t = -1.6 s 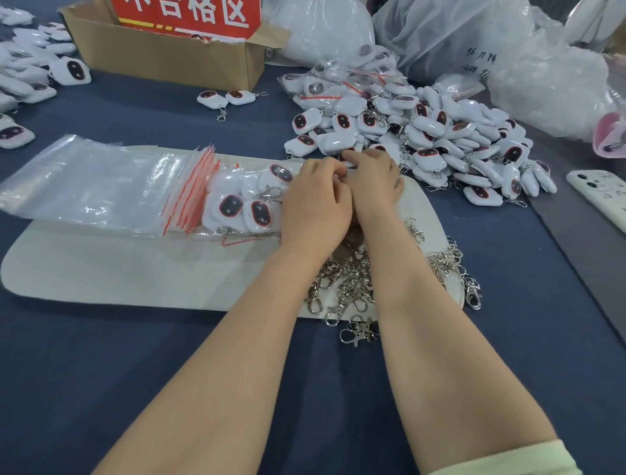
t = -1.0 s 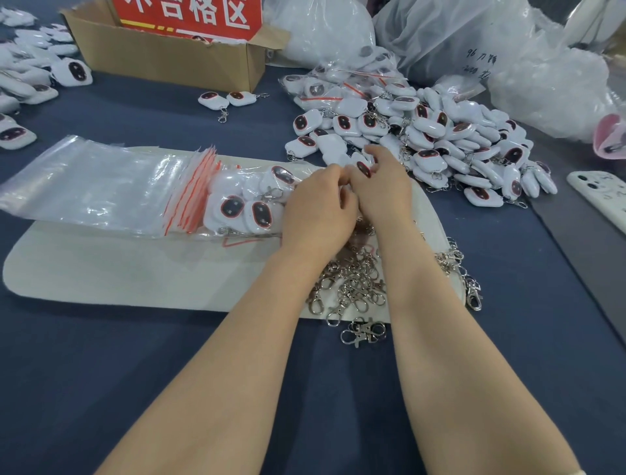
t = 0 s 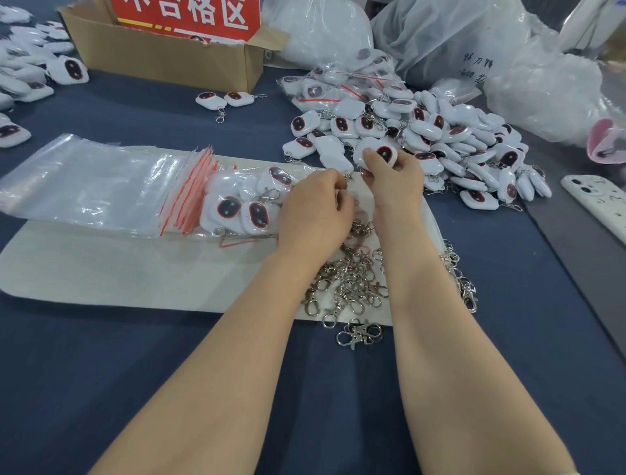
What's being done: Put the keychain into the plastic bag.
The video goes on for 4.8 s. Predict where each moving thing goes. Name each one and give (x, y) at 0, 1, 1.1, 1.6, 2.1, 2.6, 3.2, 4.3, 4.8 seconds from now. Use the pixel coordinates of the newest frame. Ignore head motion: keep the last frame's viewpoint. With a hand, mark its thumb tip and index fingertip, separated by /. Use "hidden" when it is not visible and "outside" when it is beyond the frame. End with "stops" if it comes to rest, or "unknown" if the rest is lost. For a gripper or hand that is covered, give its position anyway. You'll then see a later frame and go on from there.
white keychain with dark oval face: (376, 154) (364, 152) (361, 153) (361, 154) (355, 154) (356, 155) (366, 132) (332, 156) hidden
left hand: (343, 187)/(344, 184) (340, 187)/(340, 186) (340, 187)/(340, 184) (341, 186)/(342, 182) (340, 190)/(343, 182) (341, 192)/(346, 189) (353, 196)/(325, 169) (305, 145)/(312, 158) (336, 148)/(337, 163)
right hand: (363, 153)/(374, 157) (351, 143)/(349, 146) (358, 142)/(345, 146) (351, 145)/(345, 149) (346, 145)/(338, 149) (350, 155)/(340, 151) (358, 138)/(360, 148) (328, 151)/(343, 150) (317, 181)/(309, 183)

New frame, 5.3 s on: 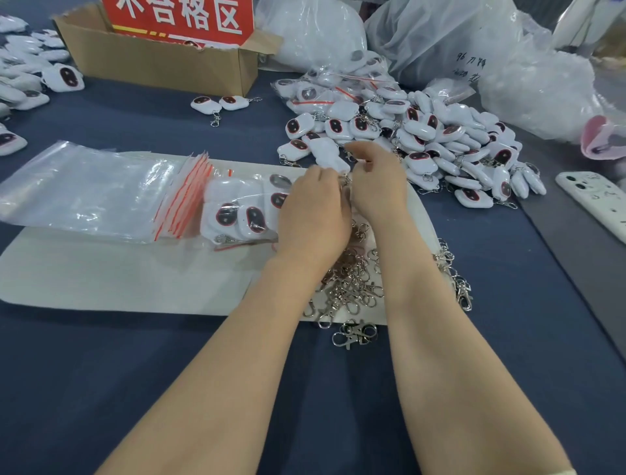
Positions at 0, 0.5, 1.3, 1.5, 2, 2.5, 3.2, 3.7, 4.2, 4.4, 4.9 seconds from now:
white keychain with dark oval face: (335, 165) (339, 171) (367, 154) (358, 161) (353, 162) (355, 160) (354, 162) (352, 155) (357, 113) (331, 144) hidden
left hand: (338, 183)/(332, 182) (335, 204)/(332, 192) (346, 200)/(336, 194) (348, 198)/(335, 194) (346, 202)/(336, 194) (348, 200)/(337, 194) (347, 203)/(337, 194) (344, 203)/(340, 171) (319, 170)/(317, 189) (307, 149)/(316, 164) (318, 144)/(322, 154)
right hand: (364, 169)/(347, 147) (351, 182)/(357, 170) (368, 155)/(363, 151) (350, 153)/(348, 154) (344, 155)/(341, 155) (352, 154)/(345, 154) (357, 155)/(344, 155) (349, 166)/(340, 148) (354, 120)/(364, 118) (327, 142)/(350, 137) (331, 148)/(323, 158)

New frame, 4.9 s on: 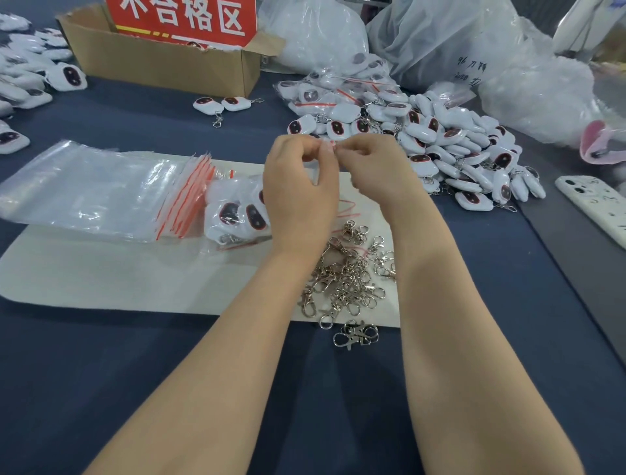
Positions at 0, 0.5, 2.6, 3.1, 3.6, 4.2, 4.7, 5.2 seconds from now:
clear zip bag filled with keychains: (249, 206) (252, 208) (344, 179) (333, 181) (310, 167) (309, 166) stops
left hand: (321, 145)/(325, 156) (319, 140)/(333, 142) (324, 161)/(297, 152) (299, 164)/(295, 163) (322, 169)/(328, 183) (333, 180)/(333, 187) (334, 182)/(339, 188) (331, 183)/(330, 189)
right hand: (334, 149)/(325, 160) (330, 150)/(328, 179) unknown

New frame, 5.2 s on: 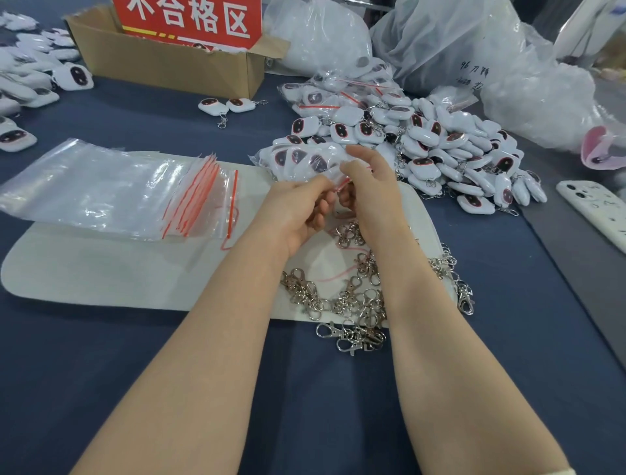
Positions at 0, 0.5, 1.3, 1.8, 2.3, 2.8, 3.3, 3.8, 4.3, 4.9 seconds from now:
left hand: (335, 185)/(333, 190) (331, 182)/(329, 186) (332, 182)/(327, 185) (330, 181)/(330, 184) (330, 178)/(329, 183) (328, 183)/(321, 183) (325, 183)/(319, 182) (316, 173)/(312, 174) (334, 179)/(328, 182) (321, 178)/(315, 185)
right hand: (342, 166)/(343, 149) (332, 168)/(337, 149) (329, 167)/(326, 153) (336, 172)/(338, 149) (328, 173)/(333, 146) (336, 170)/(358, 141) (367, 168)/(393, 150) (394, 145)/(379, 157) (335, 170)/(359, 141) (374, 177)/(387, 160)

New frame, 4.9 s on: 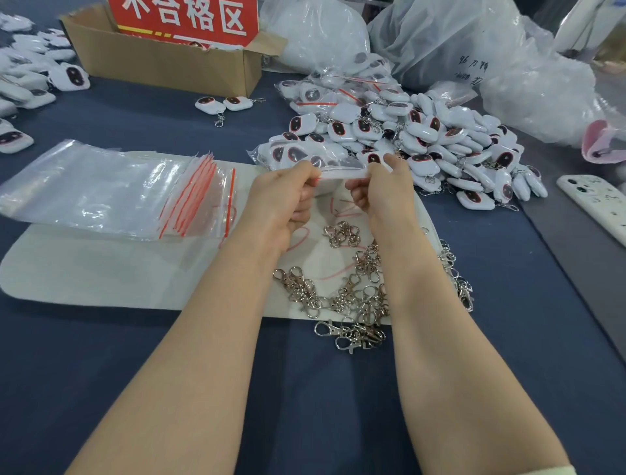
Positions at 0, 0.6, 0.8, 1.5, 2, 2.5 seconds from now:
clear zip bag filled with keychains: (311, 162) (312, 176) (298, 169) (332, 173) (348, 150) (445, 172)
left hand: (318, 175)/(312, 182) (248, 150)/(255, 158) (291, 167)/(281, 172) (326, 162)/(306, 126) (304, 124)/(324, 140) (396, 187)/(401, 174)
right hand: (373, 173)/(385, 157) (368, 161)/(357, 176) (318, 177)/(322, 197) (350, 137)/(331, 170) (361, 136)/(349, 147) (443, 167)/(446, 172)

